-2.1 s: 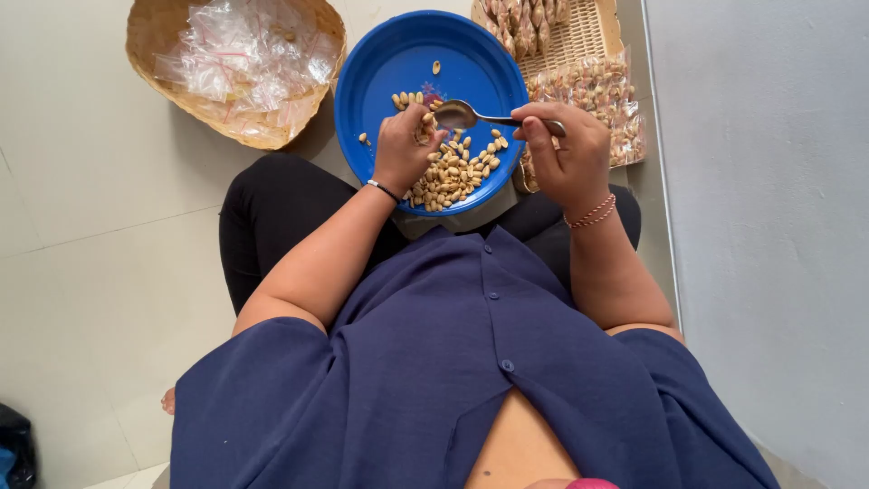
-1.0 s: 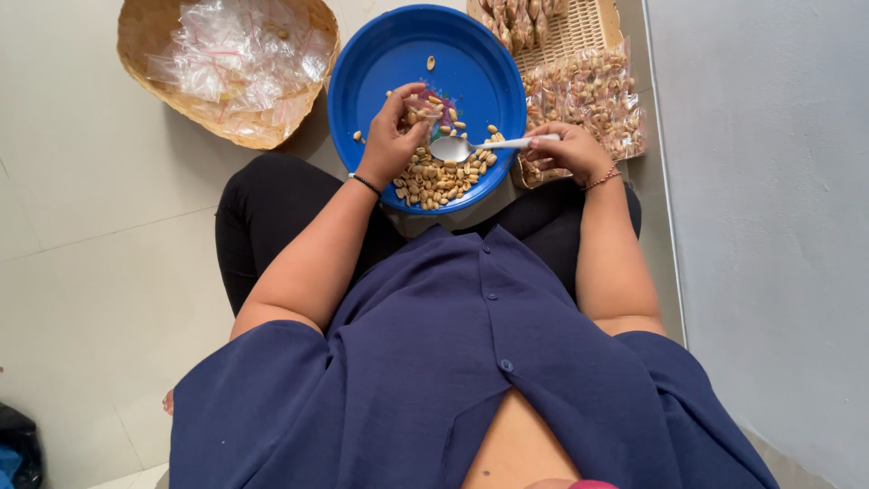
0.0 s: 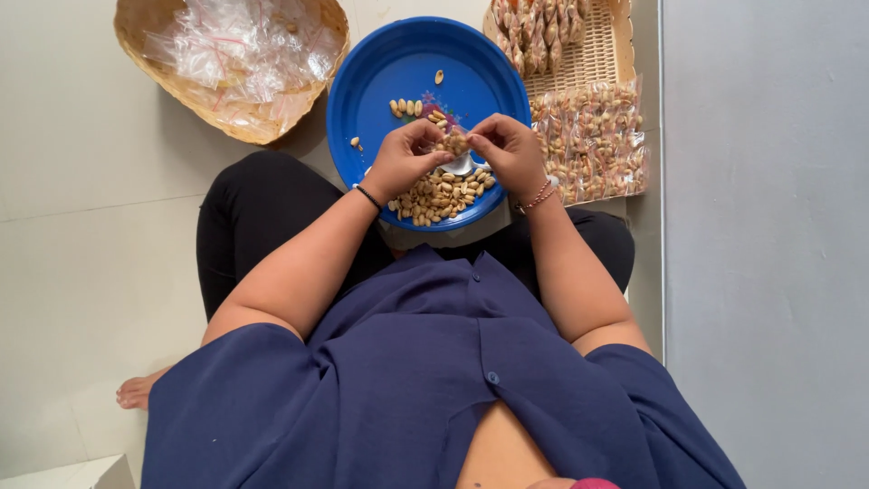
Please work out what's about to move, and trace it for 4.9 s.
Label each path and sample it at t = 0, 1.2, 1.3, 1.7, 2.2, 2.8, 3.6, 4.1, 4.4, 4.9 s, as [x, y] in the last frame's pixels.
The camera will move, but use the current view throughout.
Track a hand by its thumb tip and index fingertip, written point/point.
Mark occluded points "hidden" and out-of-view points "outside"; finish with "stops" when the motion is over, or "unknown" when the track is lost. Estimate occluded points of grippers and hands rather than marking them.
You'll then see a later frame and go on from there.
small clear zip bag of peanuts: [454, 141] [454, 145] [453, 144] [454, 146] [563, 97] [537, 110] hidden hidden hidden hidden
small clear zip bag of peanuts: hidden hidden hidden hidden hidden hidden hidden [226, 75] [294, 77] [433, 135]
left hand: [451, 157]/[445, 142] [452, 144]/[453, 140] [456, 146]/[454, 138] [458, 151]/[455, 132] [386, 98]/[387, 94] [387, 101]/[388, 95] [243, 106]/[233, 83] [228, 89]/[233, 96] [291, 74]/[294, 75] [430, 149]/[428, 145]
right hand: [470, 138]/[471, 138] [456, 153]/[459, 147] [457, 149]/[460, 149] [459, 150]/[462, 150] [578, 95]/[575, 102] [532, 109]/[531, 93] [543, 102]/[538, 87] [542, 99]/[539, 86] [541, 82]/[538, 69] [443, 144]/[440, 143]

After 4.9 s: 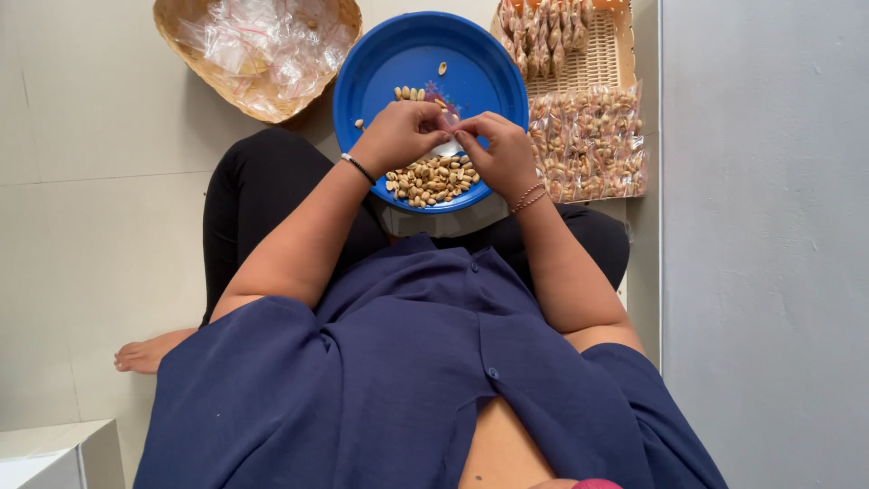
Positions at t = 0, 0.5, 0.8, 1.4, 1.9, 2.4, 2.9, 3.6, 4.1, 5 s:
metal spoon: [452, 151] [452, 151] [452, 151] [452, 151] [452, 151] [452, 151] [452, 151] [452, 151] [452, 151] [494, 146]
small clear zip bag of peanuts: [448, 125] [458, 122] [466, 122] [452, 132] [466, 142] [458, 150] [458, 152] [454, 151] [422, 125] [390, 95]
left hand: [444, 139]/[442, 136] [460, 127]/[458, 130] [456, 132]/[459, 134] [446, 140]/[443, 147] [472, 154]/[471, 154] [462, 167]/[469, 130] [469, 164]/[464, 156] [465, 163]/[466, 156] [450, 133]/[432, 125] [416, 94]/[401, 96]
right hand: [458, 134]/[455, 132] [464, 135]/[474, 140] [458, 145]/[469, 147] [467, 140]/[454, 140] [481, 142]/[472, 145] [468, 153]/[467, 159] [470, 146]/[468, 163] [465, 142]/[455, 154] [500, 140]/[511, 127] [521, 147]/[524, 140]

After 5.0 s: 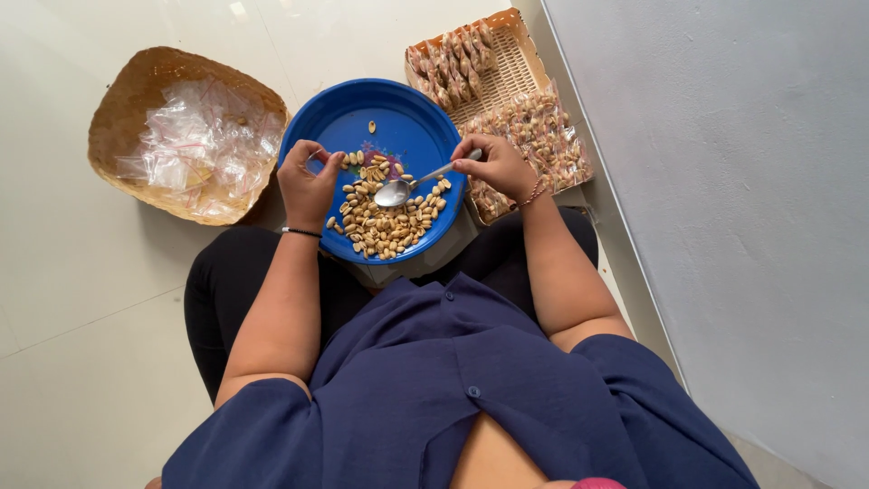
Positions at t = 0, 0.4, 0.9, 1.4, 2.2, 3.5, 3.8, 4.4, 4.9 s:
metal spoon: [422, 179] [424, 171] [457, 171] [446, 176] [445, 151] [412, 162] [415, 162] [439, 157] [430, 158]
small clear zip bag of peanuts: [318, 164] [319, 165] [319, 167] [335, 163] [363, 166] [386, 177] [384, 177] [385, 165] [368, 168]
left hand: [341, 155]/[328, 162] [341, 155]/[330, 163] [341, 156]/[327, 165] [353, 154]/[342, 161] [379, 162]/[367, 159] [410, 179]/[397, 166] [407, 178]/[397, 166] [399, 175]/[387, 165] [393, 164]/[378, 156]
right hand: [453, 167]/[454, 160] [470, 130]/[460, 147] [502, 111]/[489, 142] [477, 120]/[470, 136] [518, 106]/[495, 125] [419, 142]/[428, 147] [430, 140]/[433, 146] [453, 133]/[461, 149] [470, 137]/[458, 145]

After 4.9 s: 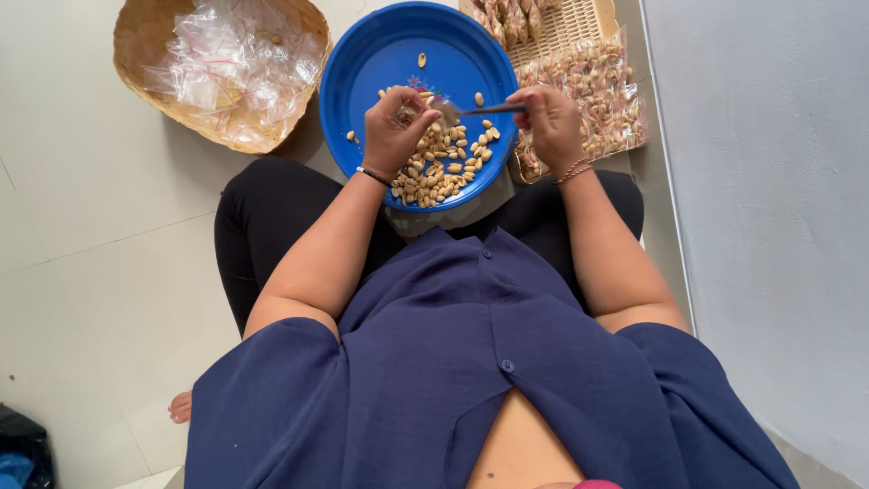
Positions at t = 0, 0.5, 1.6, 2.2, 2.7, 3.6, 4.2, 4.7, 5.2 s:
metal spoon: [479, 111] [490, 120] [475, 103] [474, 110] [475, 116] [518, 115] [490, 105] [508, 101] [484, 150]
small clear zip bag of peanuts: [411, 115] [412, 113] [436, 127] [433, 126] [431, 124] [428, 112] [429, 120] [420, 113] [436, 126]
left hand: [438, 114]/[423, 103] [432, 106]/[416, 105] [455, 131]/[447, 113] [452, 129]/[445, 105] [453, 129]/[446, 112] [447, 118]/[437, 99] [456, 124]/[438, 97] [443, 117]/[431, 93] [472, 146]/[457, 82]
right hand: [528, 92]/[511, 100] [568, 79]/[538, 99] [481, 59]/[487, 69] [477, 82]/[495, 91] [487, 93]/[500, 97] [608, 68]/[568, 92] [529, 92]/[523, 101] [585, 65]/[563, 86] [528, 144]/[526, 137]

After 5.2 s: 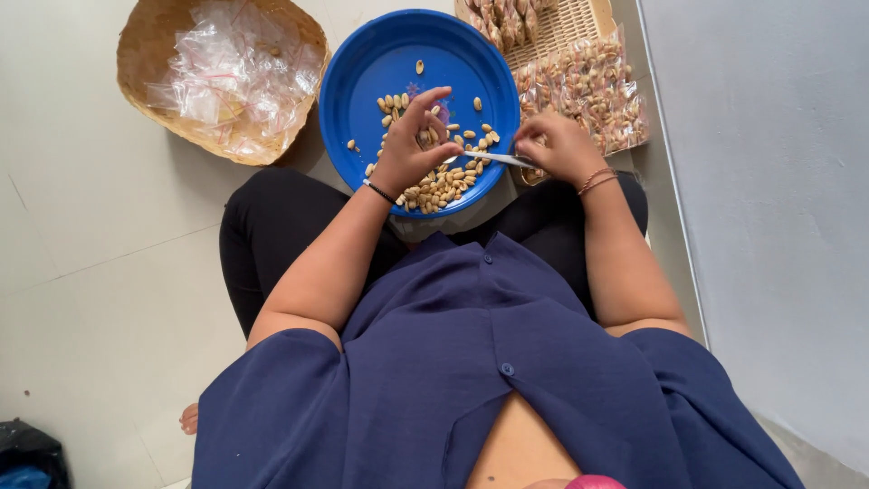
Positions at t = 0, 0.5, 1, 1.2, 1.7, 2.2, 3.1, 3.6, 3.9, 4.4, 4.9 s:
small clear zip bag of peanuts: [429, 134] [433, 128] [454, 107] [452, 113] [453, 114] [443, 120] [446, 120] [450, 125] [452, 122] [453, 126] [451, 120]
left hand: [466, 152]/[448, 90] [462, 150]/[430, 63] [456, 121]/[455, 85] [458, 122]/[457, 100] [457, 124]/[463, 116] [455, 124]/[453, 103] [456, 132]/[452, 111] [458, 127]/[455, 110] [459, 134]/[457, 114] [474, 145]/[466, 98] [460, 134]/[459, 118]
right hand: [523, 147]/[521, 141] [445, 146]/[445, 143] [464, 122]/[470, 102] [462, 124]/[467, 106] [464, 121]/[462, 107] [488, 104]/[467, 99] [461, 124]/[459, 118] [465, 116]/[468, 115] [465, 119]/[471, 117] [460, 131]/[468, 125] [463, 124]/[466, 117]

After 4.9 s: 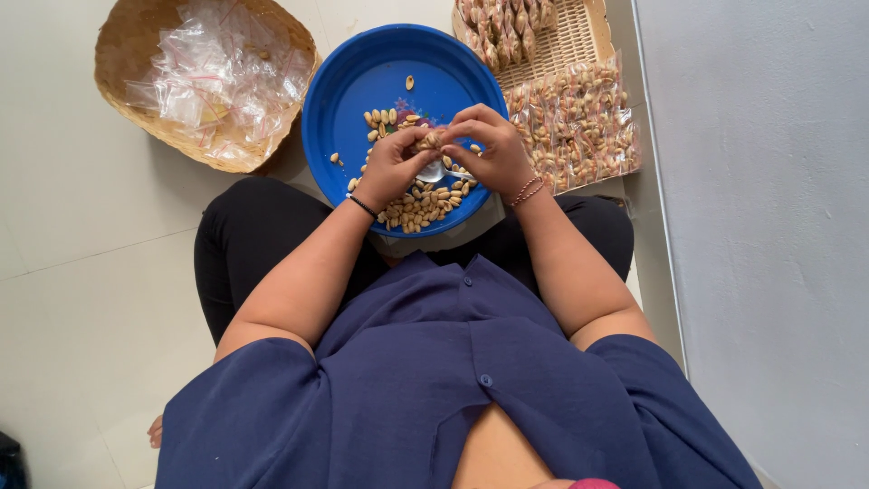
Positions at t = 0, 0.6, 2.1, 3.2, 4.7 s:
small clear zip bag of peanuts: [430, 141] [432, 142] [431, 146] [508, 123] hidden
left hand: [440, 155]/[440, 139] [446, 162]/[439, 141] [441, 157]/[440, 144] [365, 112]/[363, 102] [242, 99]/[220, 82]
right hand: [440, 147]/[444, 140] [443, 146]/[451, 146] [442, 150]/[451, 150] [506, 108]/[509, 114] [527, 99]/[526, 106]

